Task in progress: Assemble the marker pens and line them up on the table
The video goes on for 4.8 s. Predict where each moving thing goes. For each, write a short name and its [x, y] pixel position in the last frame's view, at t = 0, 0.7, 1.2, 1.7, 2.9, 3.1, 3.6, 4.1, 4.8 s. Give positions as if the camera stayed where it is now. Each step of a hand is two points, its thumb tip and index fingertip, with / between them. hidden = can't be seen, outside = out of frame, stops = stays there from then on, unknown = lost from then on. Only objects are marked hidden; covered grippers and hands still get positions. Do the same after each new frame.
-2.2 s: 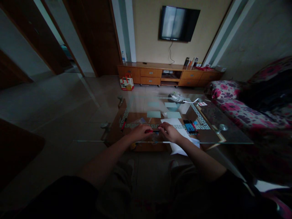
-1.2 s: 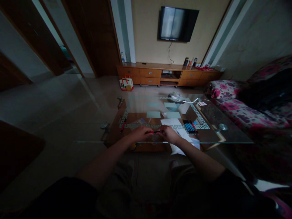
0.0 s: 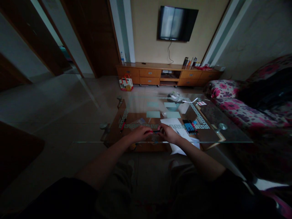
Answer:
black pen cap: hidden [159, 128] [160, 127] [160, 126] [172, 127] [171, 127] [170, 128] [170, 128] hidden
left hand: [153, 134]/[152, 135] [152, 133]/[152, 134] [152, 131]/[153, 132] [151, 131]/[155, 129] stops
right hand: [158, 133]/[158, 130] [158, 130]/[158, 128] [160, 129]/[159, 127] [160, 126]/[160, 125] [174, 126]/[173, 124] [173, 128]/[171, 126] [173, 130]/[170, 126] [173, 131]/[169, 127] [166, 127]/[162, 121]

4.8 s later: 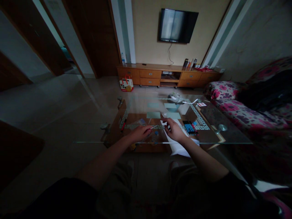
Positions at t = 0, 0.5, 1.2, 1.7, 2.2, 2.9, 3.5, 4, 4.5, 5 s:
left hand: [151, 131]/[154, 129] [151, 131]/[155, 128] [151, 131]/[155, 128] [150, 131]/[154, 128] [150, 131]/[154, 128] [151, 132]/[154, 129] [151, 130]/[154, 126] [151, 130]/[155, 125] [151, 130]/[156, 125] [150, 129]/[154, 122]
right hand: [167, 127]/[162, 121] [161, 132]/[155, 125] [163, 130]/[159, 123] [166, 127]/[164, 124] [167, 126]/[166, 122] [166, 132]/[165, 129] [161, 129]/[160, 129] [157, 137]/[150, 127] [157, 137]/[150, 127] [161, 131]/[157, 121]

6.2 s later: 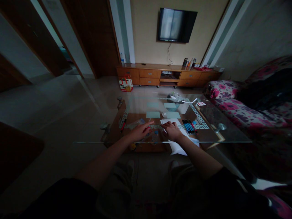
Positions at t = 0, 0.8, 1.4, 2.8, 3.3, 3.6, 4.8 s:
red marker pen barrel: [148, 129] [148, 129] [149, 130] [154, 128] [153, 127] [155, 125] [156, 125]
left hand: [150, 129]/[153, 122] [150, 130]/[153, 122] [151, 132]/[153, 125] [151, 129]/[152, 121] [152, 131]/[153, 129] [154, 129]/[154, 129] [156, 130]/[155, 131]
right hand: [164, 131]/[162, 127] [163, 133]/[161, 127] [160, 129]/[158, 126] [159, 128]/[160, 124] [159, 127]/[160, 124] [161, 130]/[158, 127] [162, 127]/[157, 125]

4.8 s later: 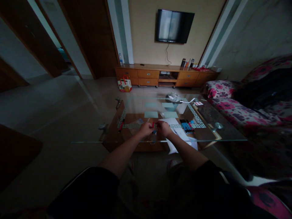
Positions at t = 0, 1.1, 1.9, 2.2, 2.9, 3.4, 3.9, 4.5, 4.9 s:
red marker pen barrel: [154, 125] [153, 129] [152, 131] [152, 131] hidden hidden hidden hidden [154, 130]
left hand: [154, 129]/[153, 131] [150, 131]/[150, 131] [149, 139]/[151, 131] [150, 136]/[155, 128] [154, 136]/[156, 136] [154, 137]/[156, 137] [154, 137]/[155, 138] [154, 138]/[154, 139] [153, 131]/[154, 131]
right hand: [159, 127]/[155, 124] [166, 124]/[162, 122] [160, 136]/[157, 135] [161, 133]/[158, 129] [161, 132]/[158, 131] [162, 133]/[159, 133] [161, 133]/[158, 133] [159, 131]/[157, 131] [159, 128]/[157, 128]

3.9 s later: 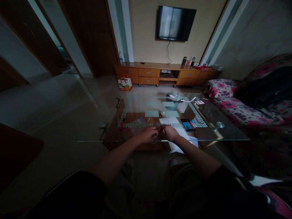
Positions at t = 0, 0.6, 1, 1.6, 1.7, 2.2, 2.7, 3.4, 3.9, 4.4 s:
left hand: [155, 136]/[157, 137] [156, 137]/[156, 139] [155, 131]/[156, 130] [156, 130]/[156, 130] [156, 130]/[156, 130] [156, 129]/[156, 129] [155, 130]/[156, 128] [151, 131]/[153, 130] [152, 130]/[154, 129] [153, 131]/[156, 130]
right hand: [162, 133]/[159, 132] [161, 130]/[159, 130] [160, 128]/[158, 128] [159, 128]/[157, 127] [159, 128]/[157, 127] [160, 128]/[157, 127] [160, 127]/[159, 126] [162, 126]/[162, 126] stops

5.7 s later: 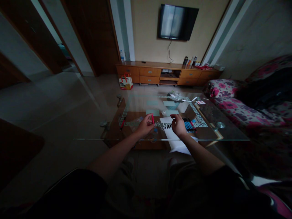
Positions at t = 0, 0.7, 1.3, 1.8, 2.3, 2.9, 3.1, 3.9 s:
white pen tube: hidden hidden hidden hidden hidden [165, 129] [165, 129] [164, 118]
right hand: [175, 121]/[170, 116] [170, 123]/[168, 120] [165, 132]/[163, 132] [165, 132]/[165, 132] [165, 133]/[165, 134] [166, 136]/[167, 134] [166, 136]/[167, 134] [163, 124]/[163, 124]

